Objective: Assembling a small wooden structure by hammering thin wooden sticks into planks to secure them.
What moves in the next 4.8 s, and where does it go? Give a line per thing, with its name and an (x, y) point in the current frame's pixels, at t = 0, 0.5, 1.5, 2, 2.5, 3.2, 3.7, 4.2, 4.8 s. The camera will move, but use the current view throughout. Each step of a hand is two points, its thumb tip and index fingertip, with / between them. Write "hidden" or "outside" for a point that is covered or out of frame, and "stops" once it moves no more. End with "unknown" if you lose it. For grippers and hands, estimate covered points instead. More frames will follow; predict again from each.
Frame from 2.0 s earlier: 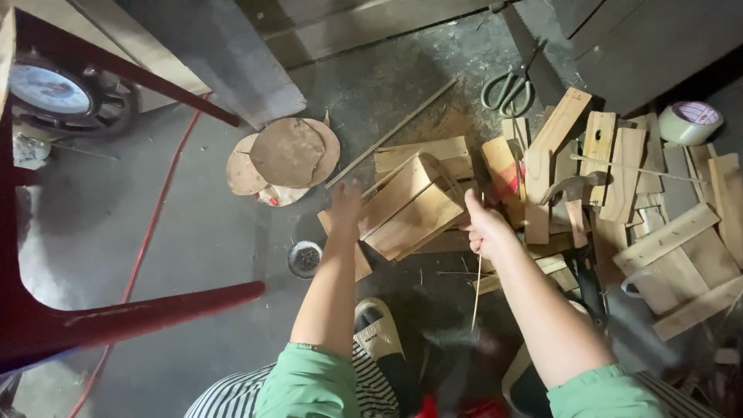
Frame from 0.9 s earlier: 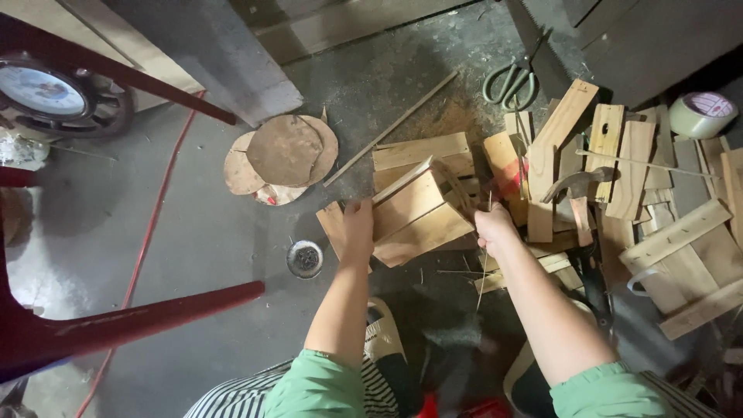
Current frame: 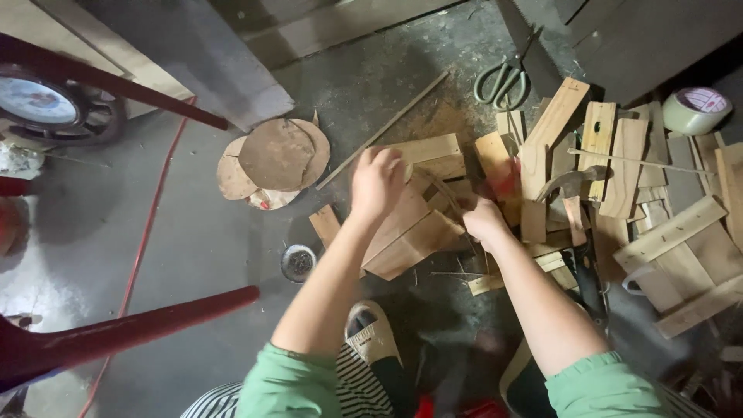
slatted wooden basket: (416, 223) (412, 225) (423, 240) (420, 241) (420, 243) (407, 244) (407, 240) (403, 222) (404, 219)
thin bamboo strip: (479, 250) (482, 248) (478, 230) (474, 230) (475, 233) (465, 234) (459, 227) (451, 230) (451, 230)
left hand: (401, 163)/(399, 153) (372, 345)/(391, 300) (446, 187)/(444, 188) (445, 196)/(441, 202) (447, 203)/(443, 207) (429, 187)/(431, 184) (346, 262)/(365, 265) (360, 221)/(340, 229) (365, 222)/(344, 228)
right hand: (460, 213)/(463, 202) (464, 210)/(467, 195) (464, 223)/(459, 216) (460, 218)/(458, 215) (462, 219)/(465, 217) (460, 238)/(463, 233) (455, 240)/(455, 220) (449, 247)/(451, 237) (447, 247)/(445, 232)

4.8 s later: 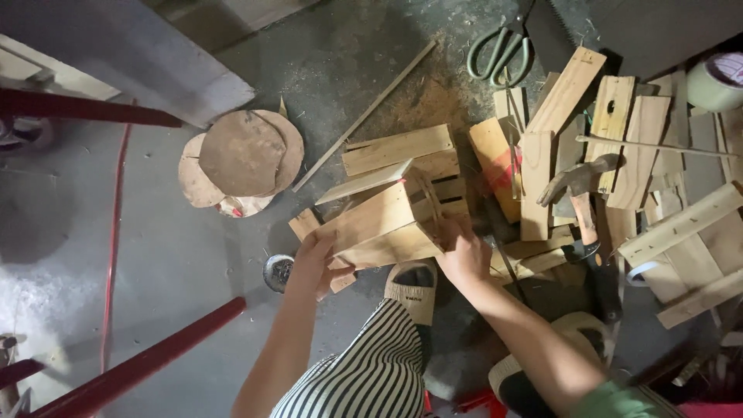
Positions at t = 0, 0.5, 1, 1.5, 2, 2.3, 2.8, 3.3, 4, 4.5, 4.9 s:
slatted wooden basket: (387, 217) (384, 222) (384, 223) (383, 224) (383, 224) (384, 225) (397, 231) (400, 238) (398, 243) stops
thin bamboo strip: (442, 223) (440, 222) (440, 221) (440, 222) (440, 221) (442, 221) hidden hidden (461, 276) (467, 246) (467, 242)
left hand: (339, 229)/(320, 229) (332, 235)/(321, 230) (331, 239)/(320, 232) (333, 236)/(320, 231) (337, 239)/(326, 233) (310, 220)/(294, 205) (468, 180)/(454, 187) (445, 204)/(439, 208) stops
right hand: (438, 244)/(436, 225) (432, 241)/(437, 238) (430, 240)/(445, 246) (429, 244)/(438, 236) (425, 246)/(436, 238) (428, 246)/(442, 240) (441, 240)/(450, 233) (442, 244)/(460, 214) (434, 225)/(433, 228) (467, 204)/(480, 215) (485, 216)/(479, 228)

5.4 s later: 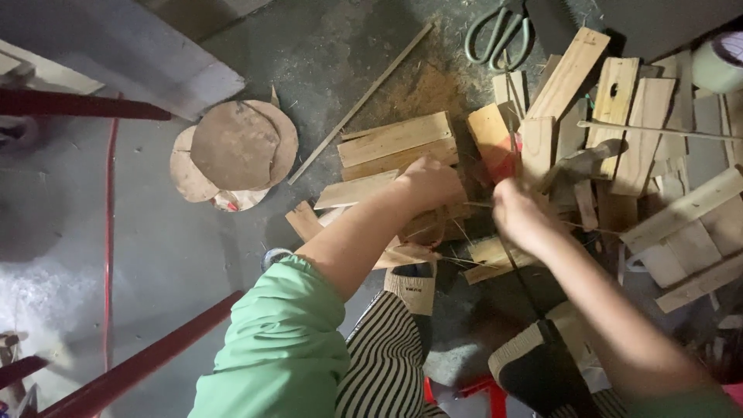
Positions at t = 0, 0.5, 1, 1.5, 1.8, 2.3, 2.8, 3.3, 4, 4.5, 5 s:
slatted wooden basket: (392, 232) (391, 234) (392, 236) (393, 236) (393, 237) (393, 236) (395, 234) (394, 233) (385, 230) (378, 222) (378, 221)
thin bamboo strip: (511, 211) (514, 231) (509, 229) (517, 233) (505, 234) (494, 233) (493, 228) (498, 227) (496, 227) (495, 225) (466, 225)
left hand: (443, 191)/(440, 199) (447, 187)/(446, 194) (441, 192)/(440, 197) (439, 189)/(437, 197) (445, 193)/(438, 201) (441, 188)/(437, 194) (441, 181)/(437, 192) (438, 185)/(435, 192) (421, 200)/(422, 204) (431, 201)/(432, 202) (425, 203)/(431, 199)
right hand: (498, 201)/(498, 193) (476, 229)/(477, 226) (476, 227)/(475, 222) (475, 232)/(469, 227) (454, 231)/(456, 219) (433, 214)/(440, 210) (426, 215)/(438, 202) (429, 212)/(436, 200) (429, 219)/(434, 193) (423, 226)/(439, 190) (452, 225)/(452, 210)

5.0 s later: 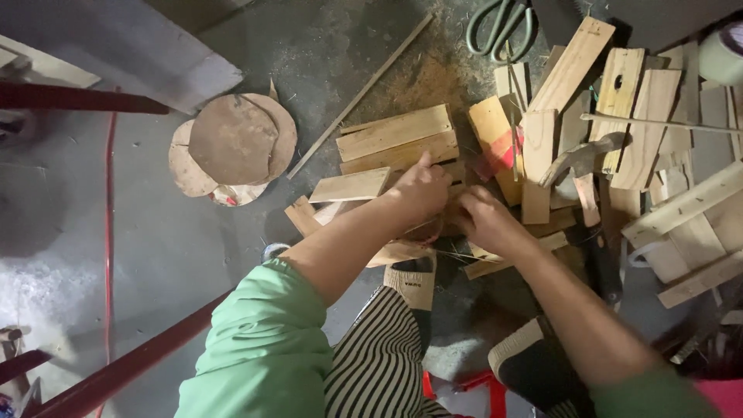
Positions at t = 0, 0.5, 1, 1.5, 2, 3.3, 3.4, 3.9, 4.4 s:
slatted wooden basket: (377, 216) (377, 217) (380, 224) (378, 219) (377, 218) (378, 233) stops
thin bamboo strip: (467, 221) (464, 222) (469, 217) (486, 214) (505, 186) (465, 165) (463, 165) (459, 166) (481, 178)
left hand: (425, 199)/(431, 194) (436, 203)/(442, 193) (426, 196)/(422, 202) (425, 198)/(421, 203) (430, 201)/(422, 197) (441, 195)/(427, 189) (416, 202)/(422, 200) (462, 201)/(456, 198) (435, 193)/(428, 202)
right hand: (452, 220)/(452, 205) (470, 231)/(471, 224) (480, 224)/(482, 219) (505, 217)/(502, 220) (528, 182)/(530, 175) (461, 198)/(454, 182) (460, 199)/(465, 179) (454, 201)/(445, 201) (439, 204)/(440, 206)

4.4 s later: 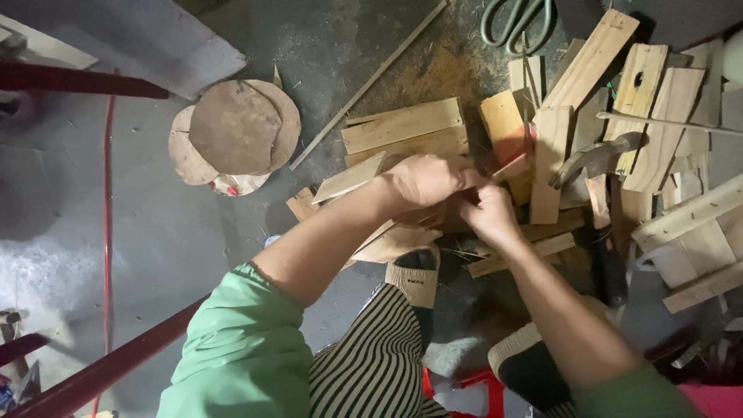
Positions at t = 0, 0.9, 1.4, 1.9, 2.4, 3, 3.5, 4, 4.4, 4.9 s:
slatted wooden basket: (387, 222) (383, 204) (381, 187) (398, 161) (394, 158) (393, 149) (390, 160) (389, 151) stops
thin bamboo strip: (499, 171) (486, 187) (499, 201) (494, 218) (494, 214) (496, 202) (502, 198) (502, 203) (522, 221) (517, 224)
left hand: (450, 185)/(442, 194) (291, 187)/(270, 182) (336, 186)/(312, 182) (354, 151)/(325, 126) (377, 200)/(390, 177) (452, 208)/(432, 193) (437, 214)/(425, 228) (423, 194)/(419, 208) (440, 194)/(425, 198) (449, 199)/(431, 205)
right hand: (453, 196)/(454, 199) (453, 181)/(453, 178) (459, 181)/(456, 182) (460, 191)/(459, 187) (463, 190)/(460, 187) (451, 184)/(452, 180) (451, 185)/(449, 185) (458, 188)/(458, 183) (487, 196)/(482, 195) (466, 199)/(469, 193)

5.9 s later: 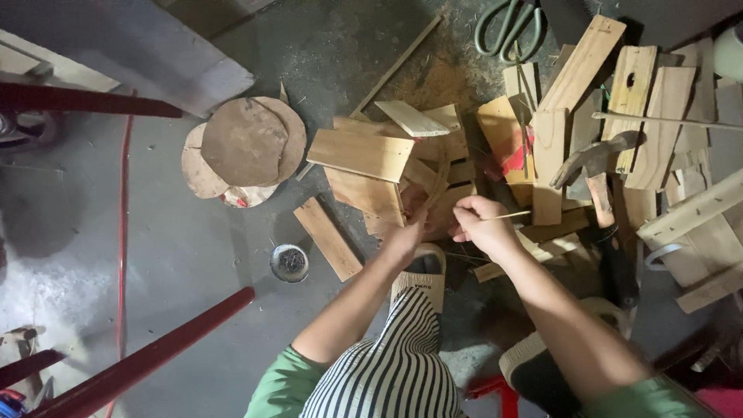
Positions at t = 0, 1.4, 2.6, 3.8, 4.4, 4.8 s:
thin bamboo strip: (493, 217) (487, 177) (443, 160) (428, 164) (450, 182) (448, 171)
left hand: (436, 202)/(427, 213) (420, 223)/(412, 194) (438, 206)/(430, 198) (432, 211)/(421, 214) (442, 218)/(426, 209) (444, 216)/(424, 208)
right hand: (456, 209)/(455, 206) (458, 196)/(448, 197) (434, 196)/(428, 207) (429, 183)/(424, 185) (455, 185)/(449, 176) (455, 193)/(446, 191)

